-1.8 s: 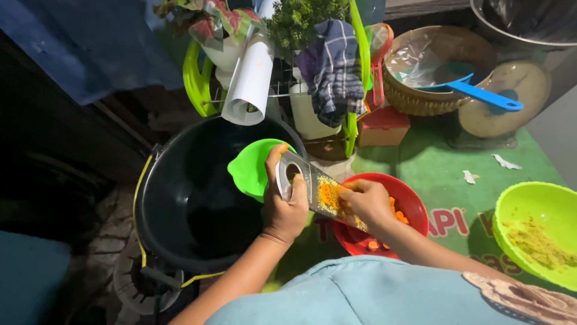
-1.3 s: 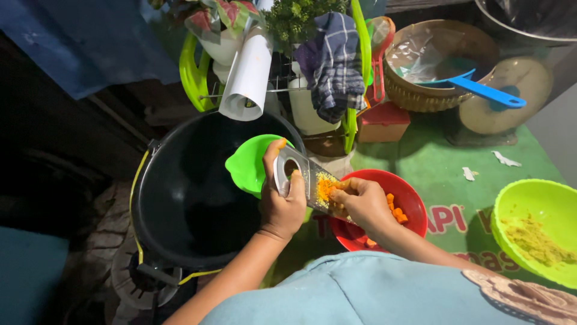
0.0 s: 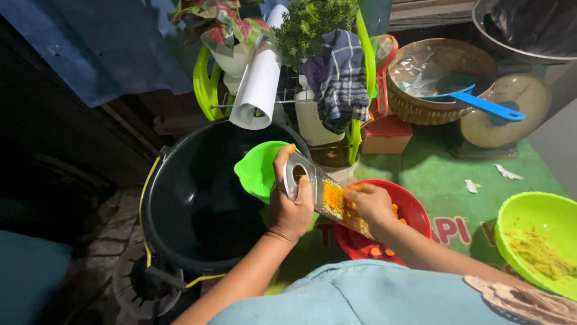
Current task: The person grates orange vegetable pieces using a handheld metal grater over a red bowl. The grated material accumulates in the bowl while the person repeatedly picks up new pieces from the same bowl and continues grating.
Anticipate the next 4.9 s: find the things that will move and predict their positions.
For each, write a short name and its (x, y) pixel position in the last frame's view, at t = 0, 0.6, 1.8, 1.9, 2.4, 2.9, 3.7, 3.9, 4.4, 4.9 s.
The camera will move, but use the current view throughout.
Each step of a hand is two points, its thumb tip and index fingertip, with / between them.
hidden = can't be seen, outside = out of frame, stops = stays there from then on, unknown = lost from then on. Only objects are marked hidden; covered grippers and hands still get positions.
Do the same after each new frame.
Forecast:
orange turmeric piece: (344, 192) (361, 217) (340, 199) (355, 209) (357, 212) (353, 205) (328, 190) (351, 202) (353, 206) (353, 207)
right hand: (346, 191)/(345, 191) (357, 218)/(357, 218) (345, 204)/(343, 194) (354, 209)/(351, 207) (356, 213)/(355, 210) (354, 208)/(353, 205) (338, 196)/(334, 186) (350, 204)/(351, 201) stops

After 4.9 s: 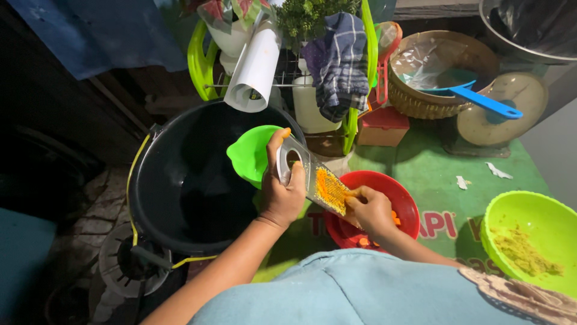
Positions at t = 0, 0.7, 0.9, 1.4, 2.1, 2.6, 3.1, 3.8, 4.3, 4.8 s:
orange turmeric piece: (347, 196) (335, 184) (330, 180) (324, 179) (349, 191) (344, 186) (348, 192) (346, 194) (347, 196) (342, 189)
right hand: (347, 196)/(346, 193) (337, 188)/(335, 188) (333, 186)/(334, 179) (330, 182)/(330, 177) (349, 191)/(349, 191) (344, 186)/(344, 185) (346, 191)/(344, 191) (344, 193)/(342, 193) (345, 195)/(343, 193) (344, 189)/(342, 190)

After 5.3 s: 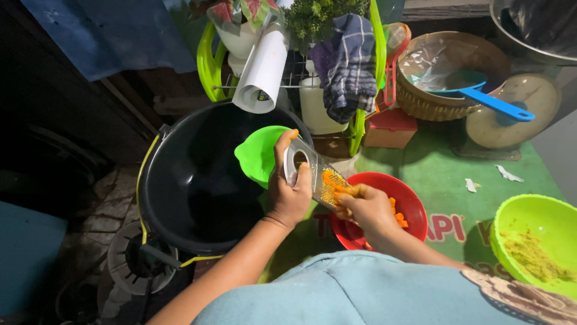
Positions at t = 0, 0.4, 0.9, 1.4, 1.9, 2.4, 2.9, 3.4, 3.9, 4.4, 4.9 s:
orange turmeric piece: hidden (375, 207) (323, 174) (351, 186) (368, 192) (352, 183) (363, 198) (361, 202) (359, 197) (358, 195) (365, 202)
right hand: (342, 197)/(340, 198) (372, 220)/(373, 219) (326, 175)/(324, 172) (351, 185)/(349, 185) (365, 189)/(364, 187) (351, 181)/(349, 181) (364, 201)/(362, 199) (357, 201)/(355, 199) (355, 197)/(352, 194) (355, 196)/(352, 194) (359, 201)/(357, 199)

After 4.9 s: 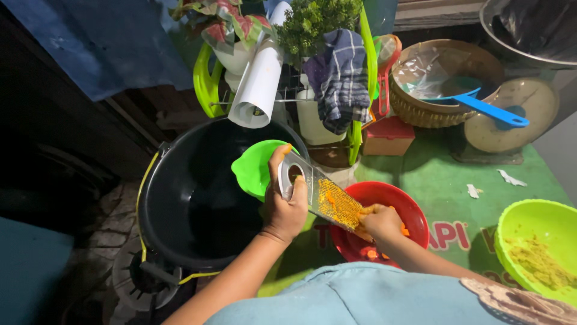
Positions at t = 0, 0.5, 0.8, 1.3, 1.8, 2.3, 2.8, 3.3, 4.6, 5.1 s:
flat metal grater: (326, 196) (324, 195) (322, 194) (323, 196) (333, 197) (327, 199) (317, 199) (314, 202) stops
orange turmeric piece: (363, 214) (357, 208) (332, 196) (346, 196) (355, 204) (353, 207) (349, 209) (348, 214) (328, 200) (353, 217)
right hand: (358, 213)/(355, 211) (353, 206)/(351, 204) (339, 201)/(337, 200) (349, 201)/(350, 198) (354, 205)/(353, 200) (352, 205)/(352, 201) (346, 209)/(347, 204) (348, 212)/(347, 209) (339, 207)/(332, 198) (355, 220)/(355, 215)

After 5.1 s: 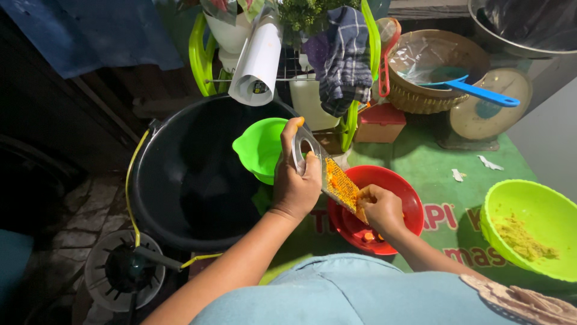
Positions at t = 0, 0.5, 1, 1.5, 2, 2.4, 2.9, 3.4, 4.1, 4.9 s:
orange turmeric piece: (359, 199) (347, 185) (354, 192) (353, 193) (355, 193) (343, 184) (354, 189) (333, 173) (349, 189) (355, 190)
right hand: (362, 201)/(360, 196) (355, 189)/(351, 182) (354, 190)/(353, 187) (352, 196)/(352, 190) (358, 195)/(355, 190) (351, 186)/(348, 179) (353, 187)/(349, 184) (338, 179)/(336, 173) (357, 199)/(350, 187) (354, 190)/(351, 185)

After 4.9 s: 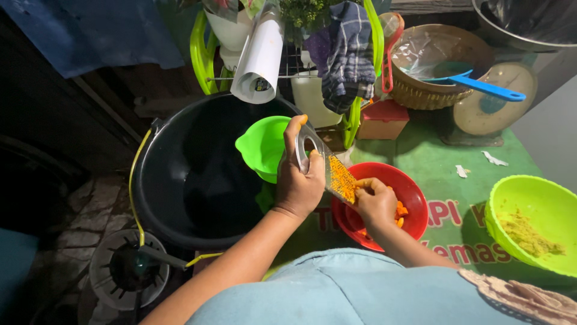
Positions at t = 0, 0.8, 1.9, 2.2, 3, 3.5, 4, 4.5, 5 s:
orange turmeric piece: hidden hidden (365, 195) (345, 173) (350, 173) stops
right hand: (355, 187)/(352, 183) (378, 223)/(378, 220) (364, 192)/(362, 188) (351, 177)/(350, 170) (352, 178)/(350, 174) (352, 178)/(351, 174) (349, 177)/(346, 173) (352, 180)/(349, 176) (350, 182)/(349, 179)

